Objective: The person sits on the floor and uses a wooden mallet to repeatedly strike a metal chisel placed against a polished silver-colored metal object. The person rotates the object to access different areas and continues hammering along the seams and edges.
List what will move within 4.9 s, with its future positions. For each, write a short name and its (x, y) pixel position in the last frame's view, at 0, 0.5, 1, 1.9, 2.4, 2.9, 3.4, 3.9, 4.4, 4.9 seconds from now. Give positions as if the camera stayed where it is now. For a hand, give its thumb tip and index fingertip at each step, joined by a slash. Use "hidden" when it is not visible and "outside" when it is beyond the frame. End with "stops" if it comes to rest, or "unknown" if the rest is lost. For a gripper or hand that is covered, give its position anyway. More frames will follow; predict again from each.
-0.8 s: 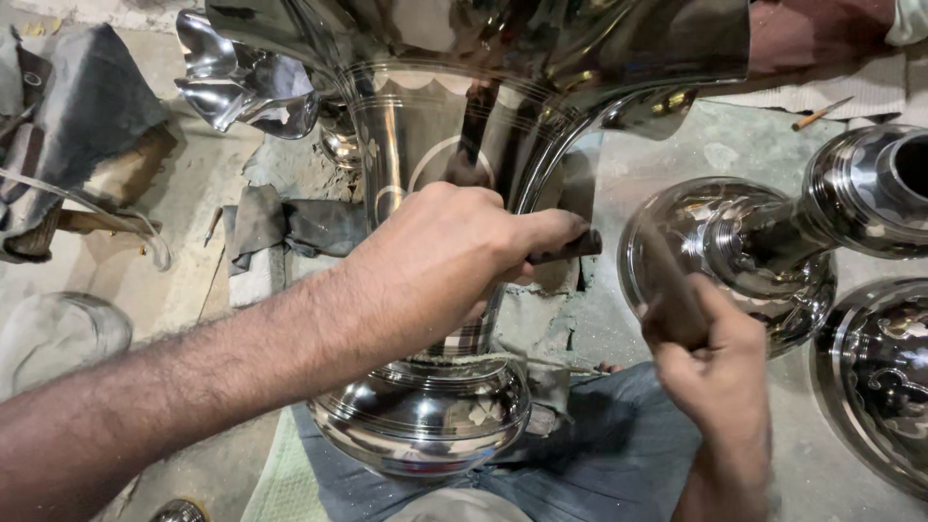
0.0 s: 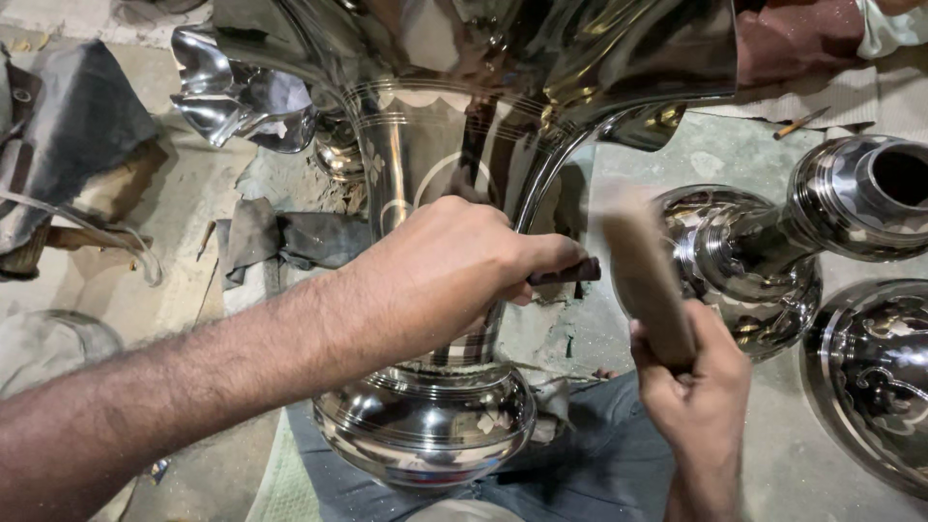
dark metal chisel: (560, 273) (560, 283) (556, 284) (550, 299) (544, 303) (543, 316) (540, 325) (533, 331) (526, 341) (528, 346)
wooden mallet: (648, 287) (705, 288) (698, 306) (648, 310) (777, 341) (677, 344) (659, 352) (751, 414) (641, 368) (762, 455)
left hand: (528, 293)/(575, 253) (521, 288)/(579, 259) (516, 296)/(567, 266) (510, 317)/(568, 292) (503, 324)/(567, 294) (498, 331)/(565, 307) (497, 334)/(560, 317) (488, 340)/(548, 331) (480, 345)/(531, 339) (483, 345)/(522, 345)
right hand: (639, 339)/(650, 334) (625, 348)/(638, 337) (620, 352)/(632, 348) (621, 368)/(639, 362) (614, 368)/(629, 366) (608, 372)/(623, 365) (610, 377)/(627, 369) (617, 385)/(641, 376) (607, 383)/(637, 375) (610, 385)/(635, 390)

